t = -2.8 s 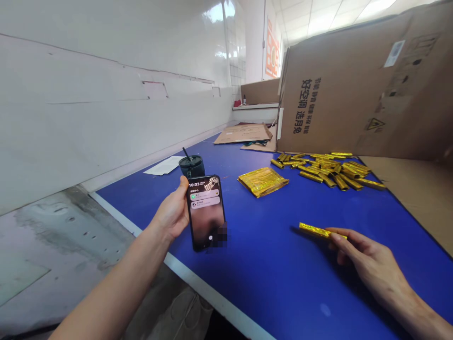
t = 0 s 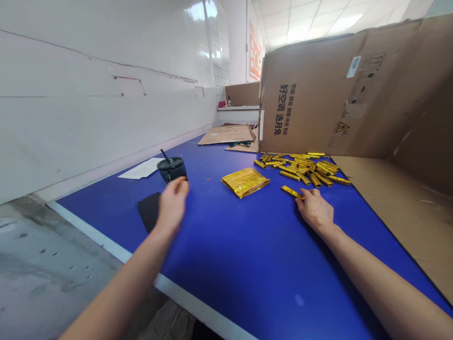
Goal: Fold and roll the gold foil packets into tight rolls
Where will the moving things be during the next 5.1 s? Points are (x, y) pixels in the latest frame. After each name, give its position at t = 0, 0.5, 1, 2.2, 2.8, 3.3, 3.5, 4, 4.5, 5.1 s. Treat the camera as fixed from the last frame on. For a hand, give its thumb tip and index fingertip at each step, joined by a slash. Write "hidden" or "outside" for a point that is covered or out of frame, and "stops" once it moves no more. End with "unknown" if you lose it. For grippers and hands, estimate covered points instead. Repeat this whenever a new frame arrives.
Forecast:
left hand: (186, 183)/(187, 178) (286, 204)/(284, 188) (295, 212)/(284, 193) (281, 189)/(278, 191) (284, 191)/(281, 182) (286, 190)/(285, 190) (288, 193)/(288, 193) (283, 190)/(282, 192) (287, 194)/(283, 197) (277, 190)/(279, 195)
right hand: (298, 197)/(300, 192) (297, 197)/(296, 195) (292, 204)/(287, 196) (298, 192)/(298, 194) (297, 191)/(297, 194) (297, 191)/(299, 191) (295, 193)/(296, 190) (298, 191)/(300, 194) (293, 201)/(291, 198) (306, 191)/(306, 190)

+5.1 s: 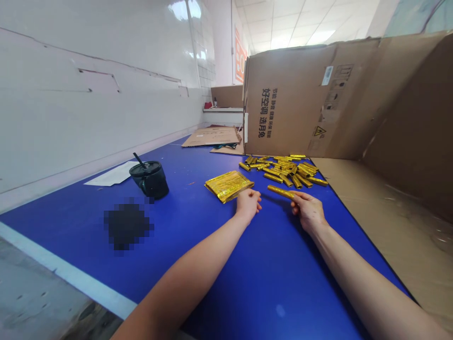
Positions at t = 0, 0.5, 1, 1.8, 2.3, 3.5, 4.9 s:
gold foil roll: (282, 192) (286, 187) (272, 184) (293, 180) stops
paper-backed gold foil sheet: hidden hidden hidden hidden (228, 184) (274, 230) (275, 227)
left hand: (260, 194)/(263, 198) (278, 208)/(279, 212) (277, 208)/(277, 212) (277, 202)/(275, 212) (276, 201)/(276, 209) (356, 309)/(333, 247) (260, 221)/(257, 216)
right hand: (288, 194)/(288, 193) (297, 184)/(296, 183) (280, 181)/(282, 179) (251, 185)/(248, 178) (247, 192)/(242, 192) (296, 218)/(295, 224) (291, 225)/(291, 230)

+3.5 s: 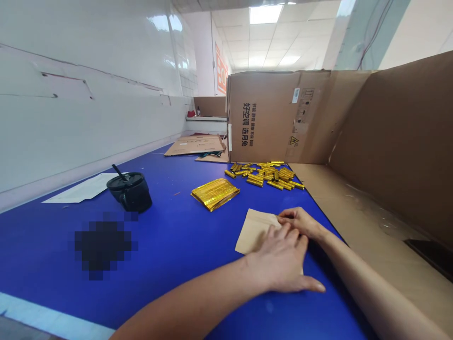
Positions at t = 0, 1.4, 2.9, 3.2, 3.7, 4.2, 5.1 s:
left hand: (329, 293)/(310, 243) (247, 227)/(244, 222) (253, 222)/(248, 222) (253, 220)/(247, 224) (253, 217)/(249, 220) (250, 217)/(250, 219) (249, 223)/(249, 224)
right hand: (279, 221)/(279, 226) (275, 227)/(275, 232) (279, 220)/(283, 222) (281, 217)/(283, 215) (281, 218)/(284, 220) (283, 215)/(284, 218) (280, 221)/(283, 230)

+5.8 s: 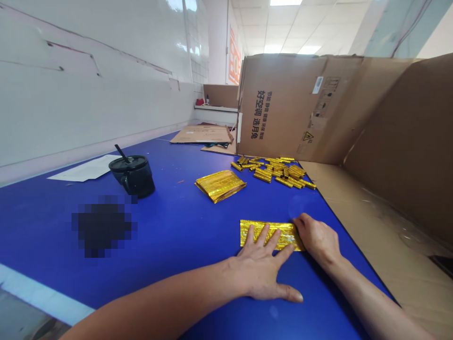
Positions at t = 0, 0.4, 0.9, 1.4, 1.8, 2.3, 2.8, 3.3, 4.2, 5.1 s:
paper-backed gold foil sheet: (271, 235) (268, 234) (265, 229) (259, 229) (261, 229) (262, 229) (265, 227) (268, 219) (267, 224) (266, 224)
right hand: (294, 219)/(296, 225) (261, 252)/(257, 224) (265, 245)/(265, 219) unknown

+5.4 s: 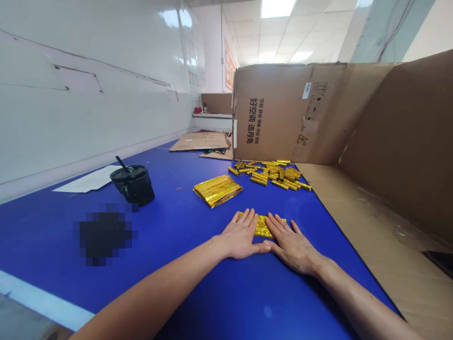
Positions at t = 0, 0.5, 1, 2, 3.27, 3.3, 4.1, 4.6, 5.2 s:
paper-backed gold foil sheet: (262, 226) (260, 224) (260, 223) (264, 222) (275, 223) (273, 225) (272, 227) (268, 227) (275, 230)
right hand: (265, 240)/(266, 219) (264, 242)/(263, 217) (266, 240)/(268, 219) (270, 238)/(270, 217) (271, 240)/(275, 216) (269, 243)/(272, 217) (275, 231)/(283, 214) (272, 237)/(272, 217) (275, 236)/(276, 215)

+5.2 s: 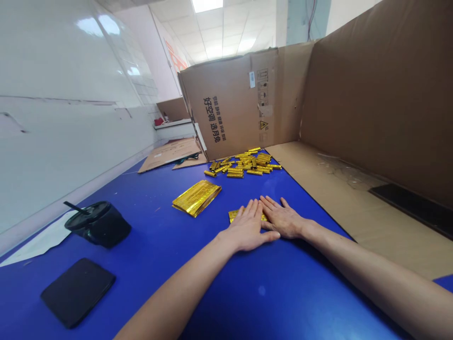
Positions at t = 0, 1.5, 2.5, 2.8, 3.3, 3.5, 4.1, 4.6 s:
paper-backed gold foil sheet: (256, 216) (245, 216) (240, 210) (233, 210) (237, 209) (238, 209) (239, 207) (242, 210)
left hand: (277, 237)/(260, 205) (242, 224)/(232, 201) (245, 231)/(239, 208) (236, 232)/(230, 217) (242, 230)/(238, 222) (240, 233)/(235, 219) (226, 219)/(228, 220) (228, 218)/(228, 219)
right hand: (257, 222)/(256, 203) (261, 209)/(259, 214) (253, 228)/(247, 212) (256, 224)/(252, 220) (255, 223)/(252, 222) (257, 219)/(254, 221) (258, 212)/(258, 217) (261, 212)/(261, 215)

